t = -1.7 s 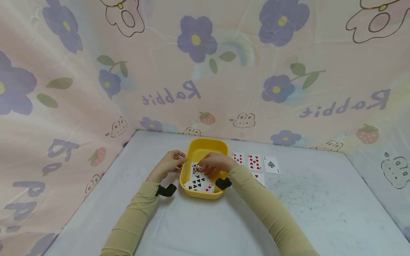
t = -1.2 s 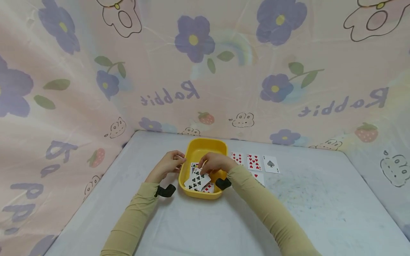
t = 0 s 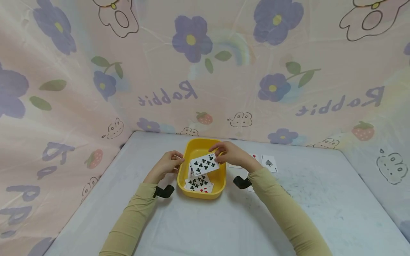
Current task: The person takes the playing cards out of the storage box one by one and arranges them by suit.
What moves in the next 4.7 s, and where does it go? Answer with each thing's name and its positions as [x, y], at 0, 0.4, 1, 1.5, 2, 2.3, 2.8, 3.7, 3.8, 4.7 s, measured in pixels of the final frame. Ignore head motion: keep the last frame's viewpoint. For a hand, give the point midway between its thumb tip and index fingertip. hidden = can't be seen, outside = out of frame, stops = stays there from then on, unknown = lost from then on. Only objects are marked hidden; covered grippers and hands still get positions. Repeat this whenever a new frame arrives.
eight of clubs playing card: [204, 164] [216, 160] [258, 153] [282, 157] [287, 163] stops
right hand: [214, 158] [227, 156] [267, 162] [290, 166] [298, 171] [300, 172] [301, 171] [304, 170] [304, 166] [210, 146]

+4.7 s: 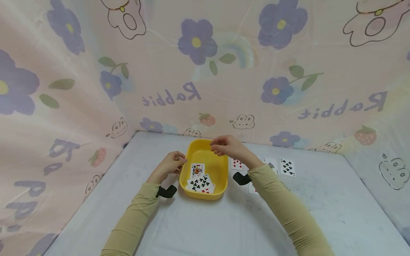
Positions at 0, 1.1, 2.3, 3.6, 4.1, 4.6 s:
ten of clubs playing card: [199, 183] [200, 185] [204, 167] [262, 176] [288, 182] [293, 189]
right hand: [213, 147] [201, 173] [214, 162] [274, 182] [300, 193] [306, 199]

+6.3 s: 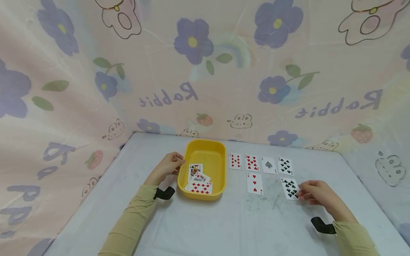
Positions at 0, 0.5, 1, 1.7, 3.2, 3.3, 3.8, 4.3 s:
queen of diamonds playing card: [200, 178] [200, 178] [200, 178] [200, 177] [202, 166] [204, 165] [215, 163] [224, 163]
right hand: [301, 189] [248, 156] [209, 158] [200, 169] [212, 159] [213, 158] [225, 159] [238, 164]

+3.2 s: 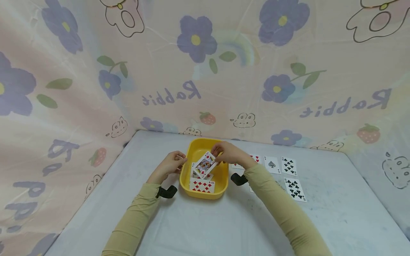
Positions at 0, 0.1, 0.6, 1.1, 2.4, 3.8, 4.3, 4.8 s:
queen of diamonds playing card: [205, 165] [207, 164] [217, 163] [227, 163] [249, 175] [240, 180] stops
right hand: [214, 158] [216, 157] [228, 158] [241, 163] [258, 183] [247, 187] stops

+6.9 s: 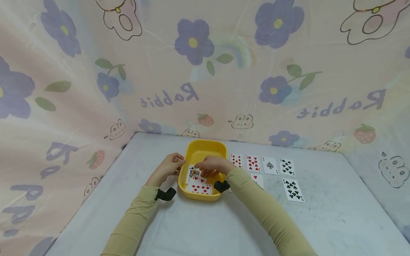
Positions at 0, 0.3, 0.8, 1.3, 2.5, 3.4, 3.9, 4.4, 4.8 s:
six of hearts playing card: [198, 182] [198, 178] [204, 166] [231, 159] [266, 208] [262, 213] stops
right hand: [199, 172] [199, 175] [211, 160] [242, 160] [276, 218] [271, 222] [273, 223] [268, 194] [233, 164]

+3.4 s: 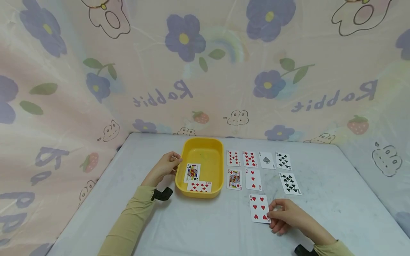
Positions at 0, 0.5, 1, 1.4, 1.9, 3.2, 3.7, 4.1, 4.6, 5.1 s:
jack of spades playing card: [192, 173] [192, 173] [192, 173] [192, 173] [192, 173] [195, 180] [195, 170] [213, 154] [255, 155] [273, 168]
right hand: [269, 216] [271, 217] [265, 189] [230, 161] [200, 153] [195, 168] [201, 162] [223, 147] [266, 160] [283, 179]

